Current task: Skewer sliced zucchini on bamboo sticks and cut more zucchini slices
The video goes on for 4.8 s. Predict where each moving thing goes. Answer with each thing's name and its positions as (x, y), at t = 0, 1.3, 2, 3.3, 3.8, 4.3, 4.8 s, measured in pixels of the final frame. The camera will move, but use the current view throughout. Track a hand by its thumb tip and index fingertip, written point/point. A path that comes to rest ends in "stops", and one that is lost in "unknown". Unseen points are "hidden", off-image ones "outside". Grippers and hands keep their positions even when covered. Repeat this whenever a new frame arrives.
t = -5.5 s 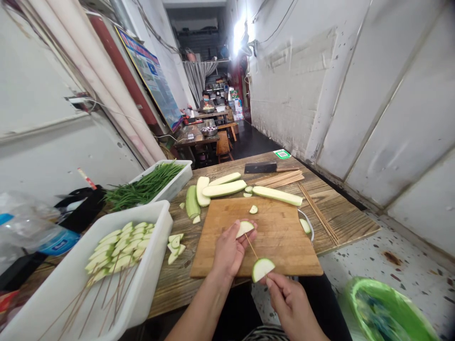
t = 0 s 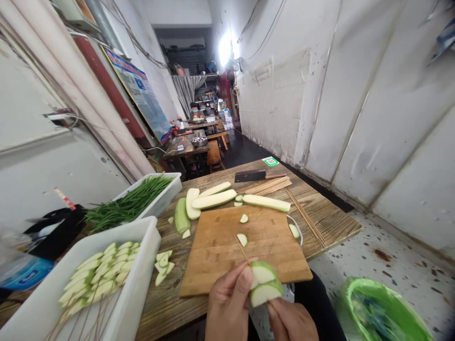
bamboo skewer: (269, 301) (297, 274) (285, 257) (284, 256) (273, 276) (272, 281) (271, 284)
half-moon zucchini slice: (266, 294) (292, 263) (281, 249) (281, 247) (269, 266) (268, 272) (266, 275)
half-moon zucchini slice: (262, 274) (288, 249) (275, 238) (275, 236) (261, 254) (259, 258) (257, 263)
small zucchini slice: (238, 204) (238, 204) (238, 204) (236, 217) (239, 230) stops
small zucchini slice: (242, 240) (239, 240) (238, 226) (238, 226) hidden hidden hidden
left hand: (246, 269)/(256, 259) (243, 246)/(244, 240) (233, 214)/(236, 214) (236, 216)/(236, 209) (240, 239)/(243, 232) (234, 227)/(237, 221) (234, 228)/(238, 223)
right hand: (273, 307)/(257, 295) (297, 277)/(289, 277) (285, 260)/(279, 258) (287, 260)/(281, 256) (276, 280)/(267, 279) (275, 286)/(264, 281) (273, 289)/(262, 284)

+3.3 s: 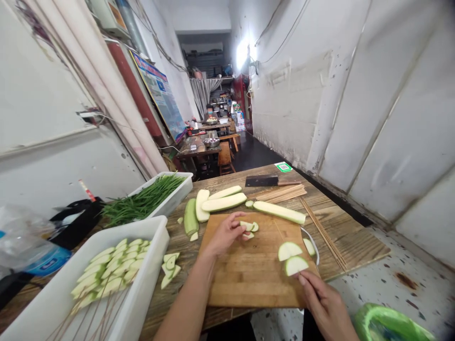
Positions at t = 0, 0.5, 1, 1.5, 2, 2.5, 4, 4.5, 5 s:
bamboo skewer: (299, 276) (287, 300) (286, 306) (284, 308) (282, 309) (282, 309) (279, 306) (279, 304) (279, 302)
half-moon zucchini slice: (296, 265) (282, 287) (281, 293) (278, 297) (277, 298) (277, 298) (275, 294) (275, 292) (275, 290)
half-moon zucchini slice: (289, 251) (273, 271) (271, 276) (269, 281) (268, 281) (267, 282) (267, 275) stops
small zucchini slice: (247, 225) (250, 241) (247, 239) (247, 240) (246, 242) (246, 242) (252, 237) stops
left hand: (247, 224)/(247, 216) (252, 251)/(254, 244) (245, 237)/(248, 230) (245, 238)/(249, 232) (246, 238)/(249, 233) (245, 238)/(249, 233) (250, 232)/(249, 232) (253, 233)/(252, 234) (253, 234)/(254, 231)
right hand: (302, 282)/(296, 275) (290, 305)/(280, 302) (289, 312)/(276, 304) (286, 314)/(273, 306) (285, 319)/(272, 305) (285, 318)/(271, 305) (281, 312)/(270, 314) (280, 309)/(271, 310) (280, 310)/(271, 306)

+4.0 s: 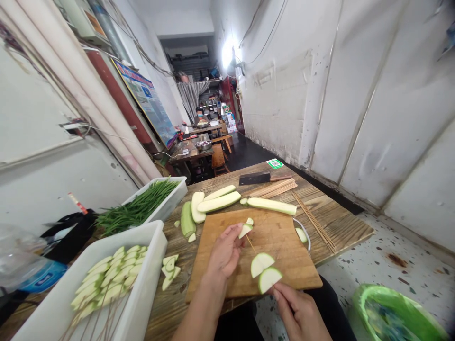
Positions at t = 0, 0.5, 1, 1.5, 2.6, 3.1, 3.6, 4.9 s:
bamboo skewer: (274, 289) (274, 288) (273, 286) (273, 285) (286, 264) (288, 288) (287, 288) (280, 290)
half-moon zucchini slice: (269, 279) (269, 277) (269, 276) (269, 275) (282, 254) (284, 277) (284, 278) (274, 282)
half-moon zucchini slice: (262, 263) (262, 262) (261, 261) (261, 259) (276, 240) (277, 262) (277, 263) (266, 267)
small zucchini slice: (245, 230) (248, 231) (248, 231) (250, 232) (270, 227) (271, 246) (271, 252) (259, 254)
left hand: (244, 226)/(243, 226) (246, 227)/(246, 228) (246, 227)/(248, 225) (248, 228)/(249, 226) (246, 224)/(246, 219) (269, 236)/(273, 238) (269, 242)/(277, 245) (247, 234)/(249, 231)
right hand: (275, 294)/(266, 297) (275, 292)/(267, 294) (275, 293)/(266, 291) (276, 293)/(266, 289) (288, 270)/(279, 266) (290, 295)/(281, 287) (291, 297)/(283, 289) (282, 296)/(273, 294)

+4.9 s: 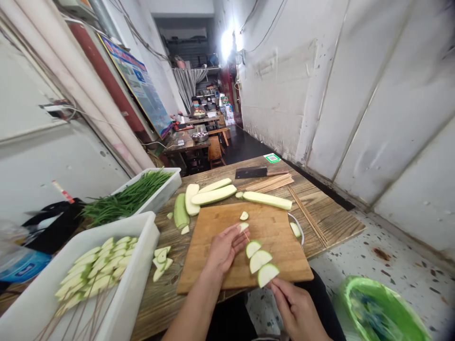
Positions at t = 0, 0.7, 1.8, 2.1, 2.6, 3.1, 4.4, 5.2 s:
bamboo skewer: (272, 283) (273, 283) (270, 281) (269, 282) (268, 283) (269, 279) (274, 243) (276, 251)
half-moon zucchini slice: (267, 275) (268, 275) (269, 272) (269, 270) (270, 272) (271, 269) (278, 234) (287, 227)
half-moon zucchini slice: (259, 260) (260, 260) (260, 257) (260, 257) (260, 259) (261, 255) (270, 225) (274, 221)
small zucchini slice: (253, 248) (253, 249) (255, 246) (254, 246) (254, 247) (255, 244) (267, 218) (272, 216)
small zucchini slice: (243, 227) (245, 228) (246, 227) (245, 227) (246, 227) (248, 227) (261, 212) (260, 213)
left hand: (241, 228)/(244, 224) (241, 229)/(244, 225) (244, 226)/(245, 223) (243, 225)/(246, 224) (244, 226)/(246, 225) (246, 227)/(250, 227) (225, 248)/(224, 240) (251, 220)/(249, 208)
right hand: (275, 289)/(266, 287) (274, 288)/(265, 290) (272, 282)/(264, 293) (270, 283)/(263, 296) (269, 285)/(265, 299) (269, 281)/(265, 296) (279, 237)/(281, 243) (304, 233)/(302, 235)

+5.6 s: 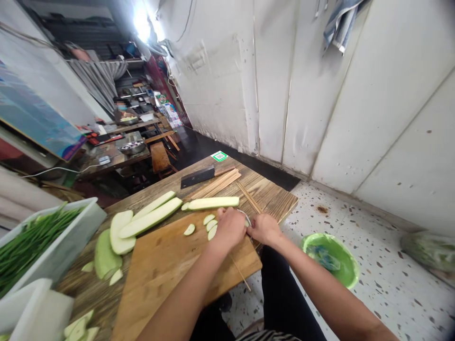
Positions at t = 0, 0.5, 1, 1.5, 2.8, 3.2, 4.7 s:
wooden cutting board: (183, 270) (183, 270) (183, 270) (183, 270) (189, 282) (183, 285) (203, 254)
left hand: (246, 228)/(249, 230) (247, 226)/(246, 219) (244, 216)/(247, 210) (244, 218)/(241, 217) (252, 236)/(256, 228) (256, 220)/(252, 215) (186, 237)/(191, 228)
right hand: (248, 227)/(254, 227) (249, 226)/(254, 228) (247, 223)/(253, 228) (249, 224)/(253, 228) (253, 248)/(253, 255) (248, 250)/(247, 256) (252, 213)/(255, 216)

